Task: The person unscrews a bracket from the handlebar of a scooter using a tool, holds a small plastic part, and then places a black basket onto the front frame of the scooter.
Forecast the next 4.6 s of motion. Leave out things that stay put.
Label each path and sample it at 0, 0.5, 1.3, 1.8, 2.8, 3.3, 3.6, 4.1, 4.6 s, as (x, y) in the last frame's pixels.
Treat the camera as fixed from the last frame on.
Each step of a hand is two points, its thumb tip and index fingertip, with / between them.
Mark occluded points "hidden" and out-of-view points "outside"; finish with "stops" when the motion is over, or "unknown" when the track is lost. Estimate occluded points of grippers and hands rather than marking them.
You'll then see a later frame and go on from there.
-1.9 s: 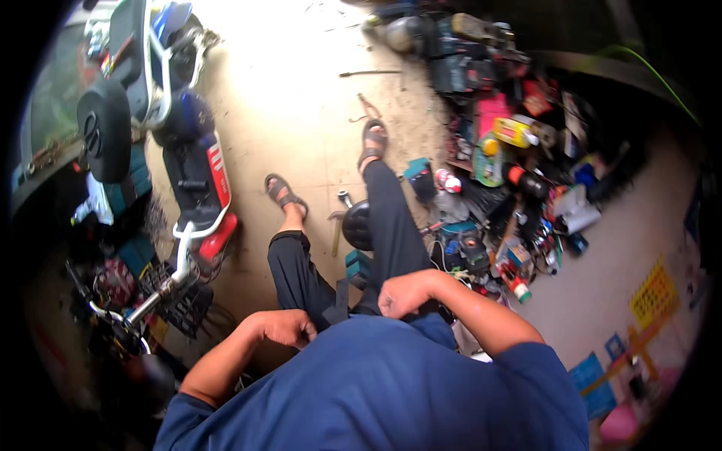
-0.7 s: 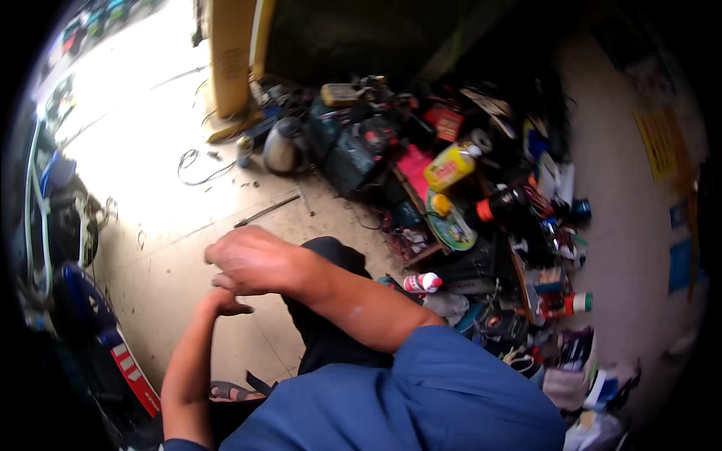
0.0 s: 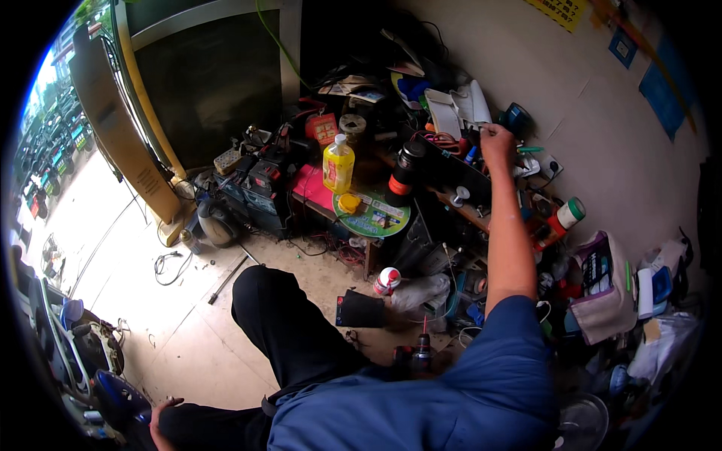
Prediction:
hex key set in green holder: hidden hidden (496, 154) (469, 118) (140, 419) (137, 425) (138, 431) outside outside
left hand: (178, 409)/(183, 411) (168, 407)/(176, 410) (160, 403)/(172, 406) (157, 408)/(159, 412) (152, 424)/(155, 417) (148, 429)/(149, 420) (152, 436)/(149, 427) outside/(144, 445) outside/(151, 446)
right hand: (484, 128)/(487, 125) (499, 172)/(498, 168) (501, 140)/(501, 141) (476, 85)/(471, 87) (126, 403)/(136, 405) (126, 409)/(131, 413) (126, 418)/(131, 422) (124, 436)/(127, 434) (133, 439)/(133, 435)

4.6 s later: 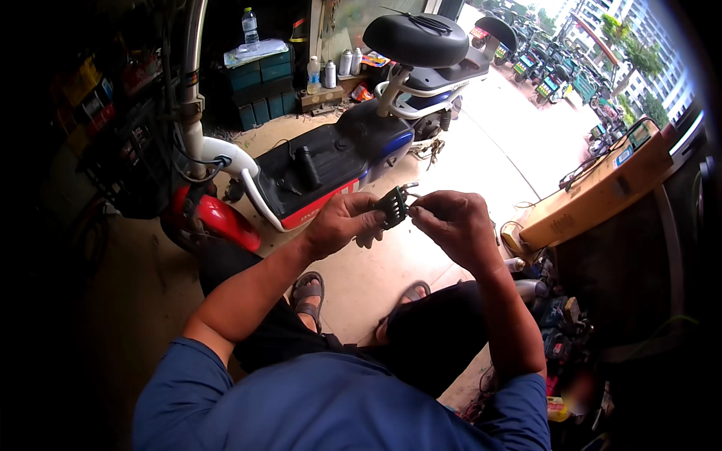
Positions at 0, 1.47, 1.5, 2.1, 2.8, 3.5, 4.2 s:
hex key set in green holder: (390, 209) (326, 151) (327, 150) (331, 157) stops
single silver hex key: (412, 198) hidden hidden (268, 59) outside outside outside
left hand: (384, 215)/(391, 217) (330, 162)/(323, 157) (331, 161)/(323, 155) (247, 76)/(255, 66) (263, 2)/(268, 10) outside outside
right hand: (421, 211)/(419, 206) (478, 182)/(476, 195) (474, 176)/(471, 189) (310, 29)/(302, 32) (268, 44)/(254, 52) (262, 8)/(253, 13) (252, 6)/(242, 12)

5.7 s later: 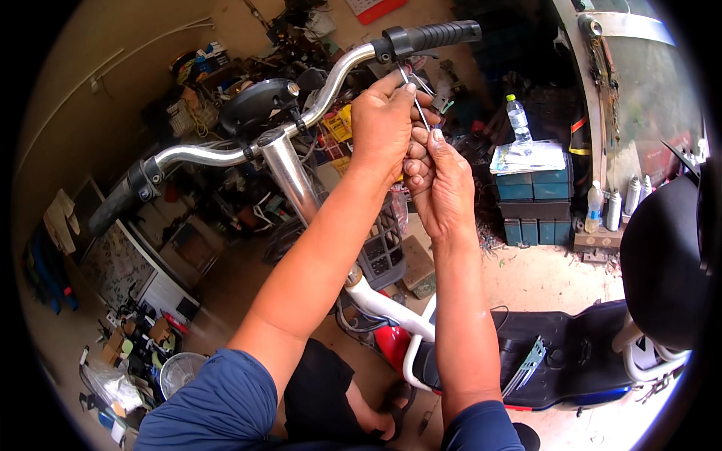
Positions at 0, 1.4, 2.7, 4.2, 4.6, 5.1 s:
single silver hex key: (416, 101) (417, 107) (424, 99) (454, 345) hidden hidden
ribbed black throttle grip with green connector: (431, 38) (431, 38) (431, 38) (467, 307) (444, 327) (448, 355)
left hand: (414, 87)/(420, 81) (409, 84)/(414, 71) (409, 71)/(423, 72) (428, 302)/(460, 303) (388, 313)/(429, 329) (396, 342)/(417, 317)
right hand: (441, 132)/(416, 134) (443, 135)/(423, 143) (439, 142)/(438, 120) (479, 348)/(480, 348) (492, 332)/(487, 321) (503, 353)/(482, 364)

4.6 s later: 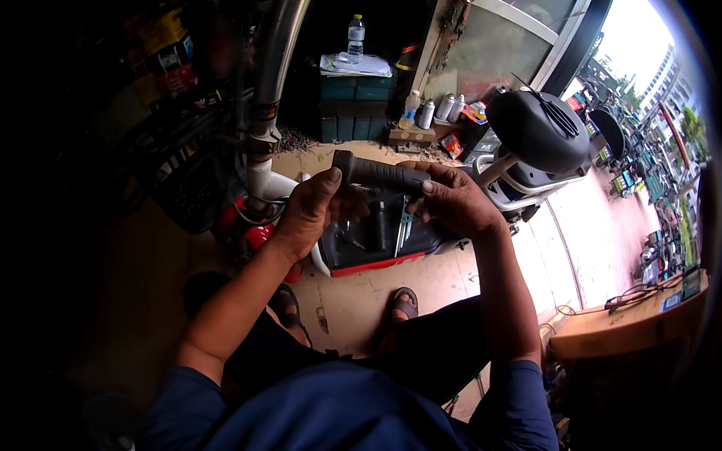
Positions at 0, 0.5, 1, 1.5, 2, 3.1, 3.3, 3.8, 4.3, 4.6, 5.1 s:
ribbed black throttle grip with green connector: (380, 175) (379, 205) (383, 210) (389, 211) (396, 207) (489, 327) (506, 288) (455, 191) (381, 210) (392, 212) (370, 212)
left hand: (337, 169)/(359, 184) (336, 205)/(338, 181) (343, 209)/(351, 192) (345, 211)/(353, 194) (361, 240)/(363, 191) (352, 244)/(354, 225) (352, 242)/(354, 223) (401, 228)/(405, 189) (360, 215)/(356, 183) (365, 227)/(363, 204) (359, 227)/(359, 216)
right hand: (436, 162)/(405, 167) (424, 190)/(407, 205) (423, 197)/(407, 215) (431, 197)/(415, 213) (437, 200)/(423, 213) (489, 326)/(493, 327) (525, 295)/(516, 299) (505, 196)/(483, 196) (395, 237)/(389, 218) (392, 234)/(389, 215) (379, 240)/(372, 228)

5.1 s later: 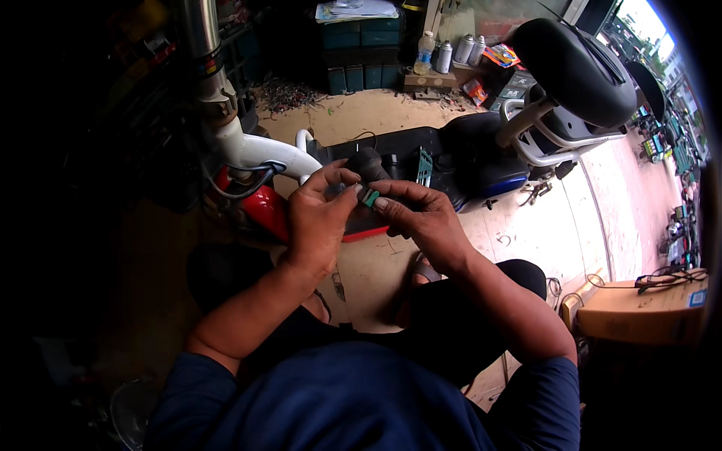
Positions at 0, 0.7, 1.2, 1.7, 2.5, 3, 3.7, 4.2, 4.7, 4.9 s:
ribbed black throttle grip with green connector: (369, 171) (387, 172) (389, 171) (384, 174) (563, 255) hidden hidden (511, 266) (489, 290) (479, 309)
left hand: (357, 190)/(357, 176) (364, 198)/(364, 175) (358, 195)/(361, 184) (356, 191)/(358, 182) (353, 199)/(353, 179) (351, 199)/(345, 181) (335, 143)/(334, 141) (466, 206)/(474, 199) (453, 260)/(459, 248) (419, 285)/(420, 281)
right hand: (381, 206)/(373, 191) (391, 205)/(385, 195) (394, 206)/(388, 198) (395, 204)/(388, 196) (555, 265)/(555, 256) (465, 321)/(458, 320) (457, 324)/(451, 323) (503, 272)/(491, 263) (466, 299)/(462, 296) (465, 303)/(463, 304)

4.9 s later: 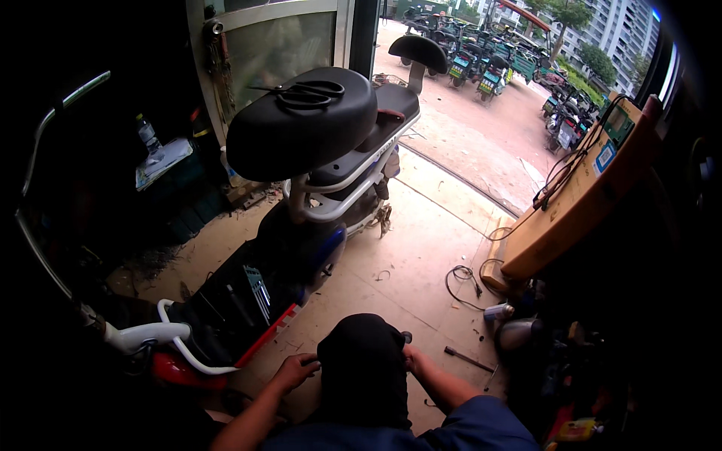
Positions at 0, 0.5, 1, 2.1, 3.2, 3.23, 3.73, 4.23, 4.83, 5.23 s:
black throttle grip with label and cable: (239, 304) (239, 304) (239, 304) (239, 304) (226, 284) (228, 291) (232, 293) (163, 102) (153, 56) (124, 64)
left hand: (321, 363)/(323, 359) (327, 363)/(336, 366) (327, 369)/(335, 368) (285, 403)/(284, 390) (168, 298)/(175, 277) (165, 299)/(172, 275) (164, 304)/(180, 301) (145, 365)/(139, 337) (94, 287)/(85, 258) (93, 234)/(83, 205)
right hand: (388, 344)/(388, 345) (374, 277)/(372, 274) (364, 359)/(359, 364) (248, 323)/(256, 314) (242, 292)/(241, 270) (246, 300)/(245, 278) (263, 276)/(263, 266) (180, 96)/(174, 98) (158, 47)/(152, 52) (127, 57)/(131, 55)

